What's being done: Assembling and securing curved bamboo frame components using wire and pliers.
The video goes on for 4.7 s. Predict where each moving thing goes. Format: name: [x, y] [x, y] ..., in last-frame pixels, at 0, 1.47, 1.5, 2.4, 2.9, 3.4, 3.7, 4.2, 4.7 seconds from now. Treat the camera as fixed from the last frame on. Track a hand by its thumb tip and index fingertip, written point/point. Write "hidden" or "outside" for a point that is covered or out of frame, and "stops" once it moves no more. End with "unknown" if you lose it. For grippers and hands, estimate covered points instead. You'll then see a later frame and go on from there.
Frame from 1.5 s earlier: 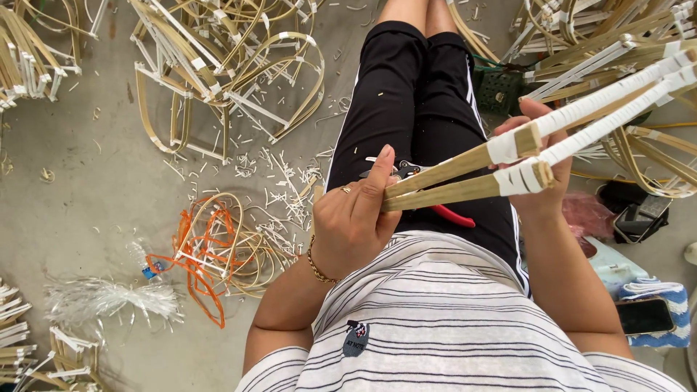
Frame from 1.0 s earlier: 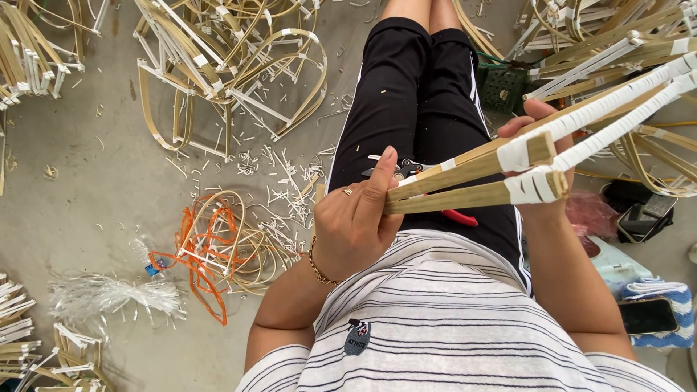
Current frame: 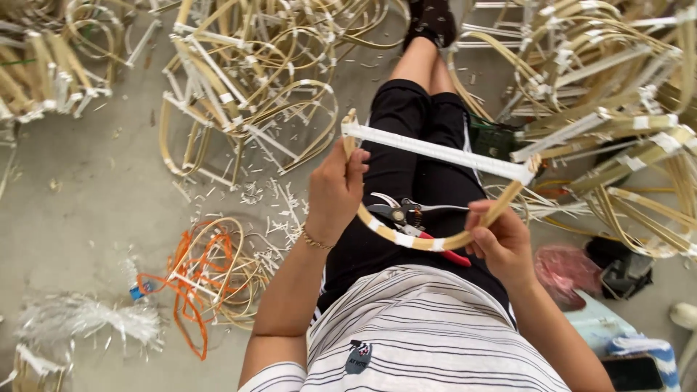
curved bamboo frame with white crossbar: [436, 191] [392, 257] [393, 256] [254, 130] [233, 47] [233, 47] [233, 47] hidden hidden
curved bamboo frame with white crossbar: hidden hidden hidden hidden [587, 126] [602, 121] [516, 177] [414, 126] [427, 150]
left hand: [360, 150]/[356, 141] [403, 161]/[412, 172] [404, 163]/[413, 174] [275, 101]/[290, 113] [304, 149]/[312, 148] [451, 203]/[441, 153] [446, 170]/[447, 155] [404, 163]/[414, 171] [408, 169]/[417, 175]
right hand: [481, 229]/[475, 207] [419, 166]/[440, 124] [420, 163]/[440, 123] [469, 189]/[472, 167] [544, 141]/[554, 143] [608, 135]/[600, 127] [515, 218]/[497, 192] [434, 253]/[426, 249] [453, 209]/[440, 211]

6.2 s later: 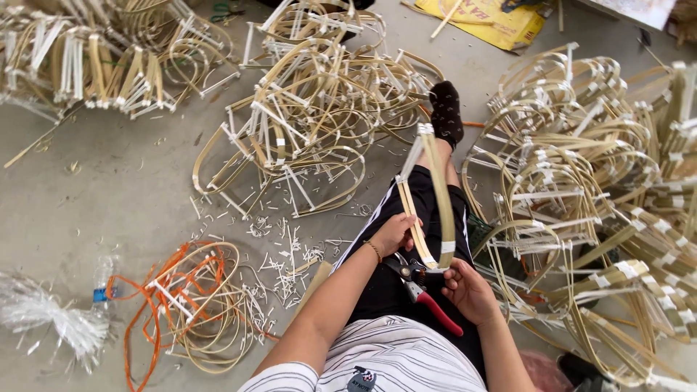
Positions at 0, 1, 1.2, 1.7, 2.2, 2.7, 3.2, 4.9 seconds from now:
curved bamboo frame with white crossbar: [427, 196] [426, 198] [429, 199] [431, 198] [452, 220] [469, 232] [449, 221] [459, 219]
left hand: [414, 215]/[420, 225] [417, 212]/[422, 222] [418, 212]/[423, 221] [418, 215]/[423, 224] [424, 226]/[427, 235] [429, 237]/[429, 245] [424, 231]/[427, 238] [421, 233]/[421, 241]
right hand: [465, 263]/[450, 261] [467, 266]/[453, 263] [468, 263]/[453, 261] [474, 262]/[458, 259] [487, 246]/[468, 238] [491, 272]/[484, 272] [463, 277]/[462, 275] unknown

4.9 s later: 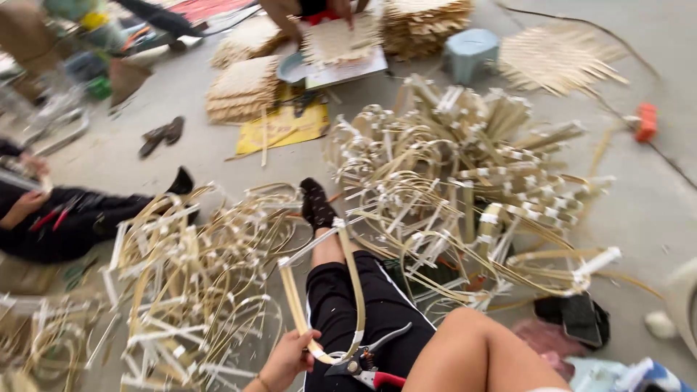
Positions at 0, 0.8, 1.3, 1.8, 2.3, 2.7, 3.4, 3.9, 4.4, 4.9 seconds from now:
curved bamboo frame with white crossbar: [322, 292] [351, 296] [314, 278] [297, 239] [249, 266] [185, 341] [199, 384] [271, 301] [277, 297] [308, 315]
left hand: [309, 332]/[317, 336] [335, 341]/[334, 338] outside unknown

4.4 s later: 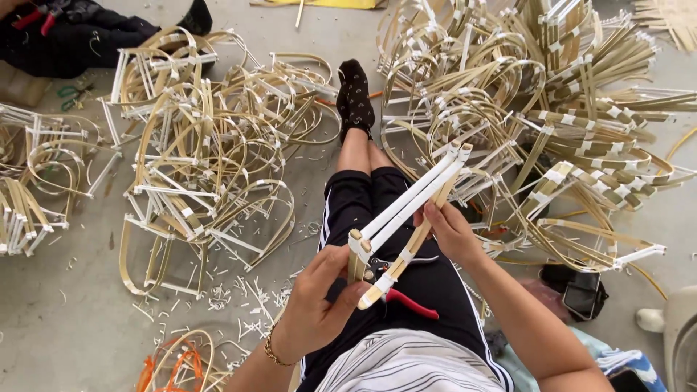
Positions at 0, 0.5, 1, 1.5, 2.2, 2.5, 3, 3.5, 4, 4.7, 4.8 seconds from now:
curved bamboo frame with white crossbar: [405, 223] [401, 235] [336, 279] [250, 294] [258, 306] [262, 287] [202, 115] [202, 115] hidden hidden hidden
curved bamboo frame with white crossbar: hidden hidden hidden hidden hidden hidden [458, 167] [452, 205] [407, 195] [397, 217] [402, 221]
red-handled pruning shears: [392, 285] [392, 285] [392, 285] [392, 285] [415, 235] [393, 245] [364, 275] stops
left hand: [367, 285]/[360, 250] [348, 253]/[361, 231] [387, 189]/[399, 180] [326, 204]/[338, 200] [336, 241]/[346, 228] [318, 224]/[326, 222] [217, 196]/[212, 193] [327, 244]/[333, 239] [377, 208]/[359, 174] [366, 219]/[370, 208] [350, 204]/[358, 199]
right hand: [431, 203]/[419, 218] [421, 213]/[408, 223] [373, 239]/[364, 254] [399, 303]/[388, 246] [412, 276]/[406, 249] [398, 280]/[389, 248] [423, 195]/[428, 178] [461, 196]/[464, 190] [450, 214]/[421, 158] [448, 203]/[436, 213] [456, 204]/[445, 216]

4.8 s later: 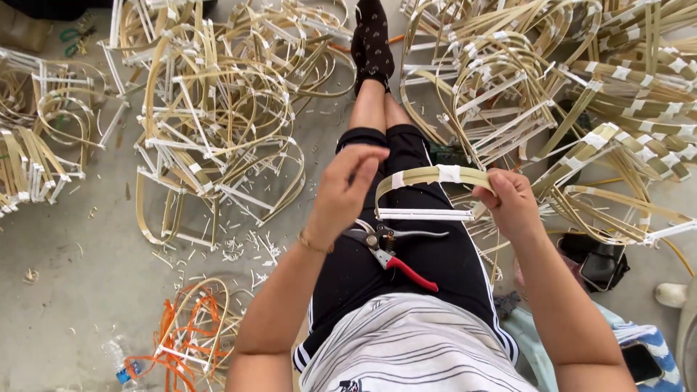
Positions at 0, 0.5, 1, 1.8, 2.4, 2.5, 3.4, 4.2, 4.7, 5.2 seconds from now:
curved bamboo frame with white crossbar: [433, 191] [444, 192] [451, 177] [444, 163] [449, 163] [446, 168] [417, 202] [414, 200] [409, 185] [412, 204]
thin white binding strip: hidden hidden hidden hidden [572, 130] [536, 150] [462, 122] [459, 156] [444, 206] [428, 264]
left hand: [383, 168]/[392, 163] [408, 184]/[409, 196] [401, 188]/[397, 193] [378, 182]/[370, 194] [397, 180]/[394, 189] [409, 178]/[405, 185] [407, 186]/[405, 184] [383, 181]/[389, 182] [381, 182]/[385, 173] [396, 212]/[397, 193]
right hand: [495, 176]/[480, 188] [496, 182]/[480, 190] [459, 176]/[455, 167] [470, 209]/[470, 207] [575, 133]/[574, 127] [551, 137]/[543, 131] [451, 128]/[455, 122] [498, 147]/[499, 155] [574, 255]/[580, 247] [410, 242]/[417, 248]

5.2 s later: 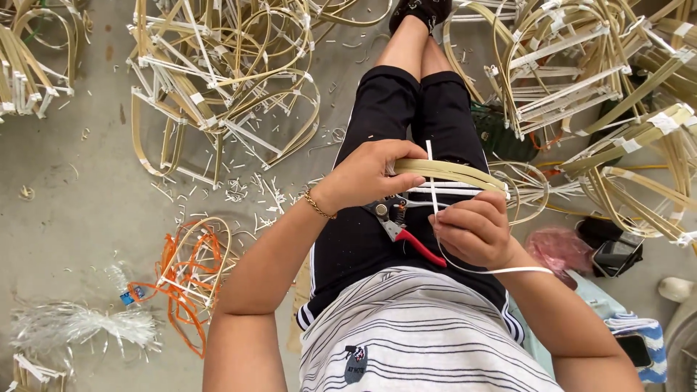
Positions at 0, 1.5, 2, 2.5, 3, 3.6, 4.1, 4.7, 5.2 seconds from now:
curved bamboo frame with white crossbar: [441, 177] [447, 188] [447, 183] [458, 193] [451, 190] [436, 176] [443, 180] [453, 189] [435, 180]
thin white binding strip: [446, 245] [417, 139] [444, 122] [445, 101] [424, 133] [427, 194] [444, 220] [426, 113] [437, 197]
left hand: [420, 182]/[424, 161] [423, 197]/[429, 175] [422, 175]/[421, 171] [421, 189]/[418, 185] [421, 198]/[423, 185] [420, 179]/[422, 177] [424, 169]/[429, 162] [428, 203]/[433, 177] [420, 183]/[422, 170]
right hand: [430, 217]/[438, 227] [415, 171]/[420, 176] [435, 127]/[446, 131] [429, 127]/[436, 139] [428, 160]/[434, 180] [440, 192]/[438, 179] [429, 216]/[439, 209] [424, 144]/[433, 163] [439, 198]/[430, 193]

